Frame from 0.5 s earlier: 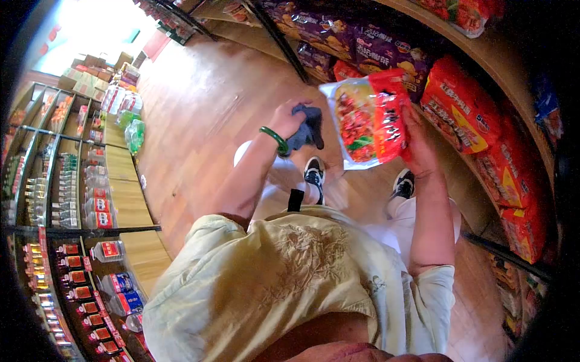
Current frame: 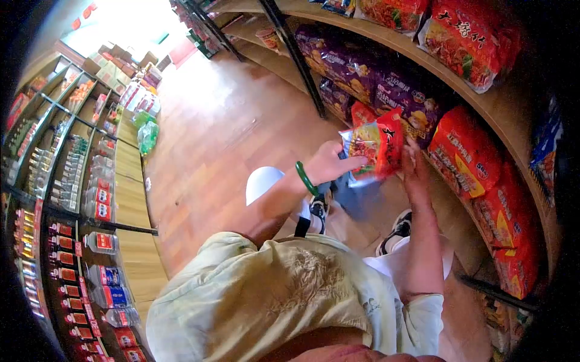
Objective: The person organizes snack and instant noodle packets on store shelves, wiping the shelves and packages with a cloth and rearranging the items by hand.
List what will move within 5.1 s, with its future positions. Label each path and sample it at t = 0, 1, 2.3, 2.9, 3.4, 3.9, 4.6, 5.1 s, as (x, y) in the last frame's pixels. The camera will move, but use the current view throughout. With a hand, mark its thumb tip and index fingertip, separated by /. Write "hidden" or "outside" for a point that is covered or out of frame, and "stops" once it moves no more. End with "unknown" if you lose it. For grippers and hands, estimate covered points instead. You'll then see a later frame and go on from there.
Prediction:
red instant noodle packet: (373, 148) (394, 174) (385, 163) (385, 173) (393, 175) (411, 161) (426, 127) (451, 105)
dark grey cleaning cloth: (355, 192) hidden (341, 201) (352, 142) (356, 167) (340, 192) (325, 188) (324, 190)
left hand: (364, 163)/(367, 154) (392, 149)/(405, 131) (365, 172)/(376, 154) (346, 179)/(369, 157) (357, 184)/(361, 166) (343, 172)/(346, 158) (335, 170)/(337, 165) (335, 174)/(336, 170)
right hand: (406, 151)/(407, 140) (414, 149)/(392, 146) (424, 164)/(403, 151) (391, 176)/(386, 168) (400, 185)/(390, 183) (420, 187)/(429, 175) (452, 147)/(459, 134) (484, 117)/(482, 112)

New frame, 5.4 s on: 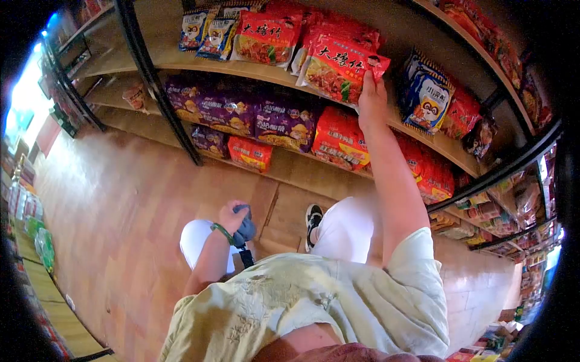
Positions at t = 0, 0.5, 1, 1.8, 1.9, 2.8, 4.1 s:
red instant noodle packet: (342, 71) (330, 61) (335, 60) (331, 59) (335, 61) (332, 54) (292, 46)
dark grey cleaning cloth: (244, 225) (245, 224) (301, 133) (306, 135) (306, 133) (294, 135) (232, 104)
left hand: (246, 210)/(244, 206) (248, 211)/(247, 204) (310, 115)/(308, 79) (308, 112)/(307, 74) (311, 113)/(309, 76) (306, 115)/(304, 81) (234, 69)/(215, 50)
right hand: (371, 70)/(365, 65) (361, 63)/(366, 61) (363, 64)/(372, 66) (332, 70)/(342, 54) (335, 72)/(354, 56) (340, 62)/(368, 42) (298, 53)/(327, 30)

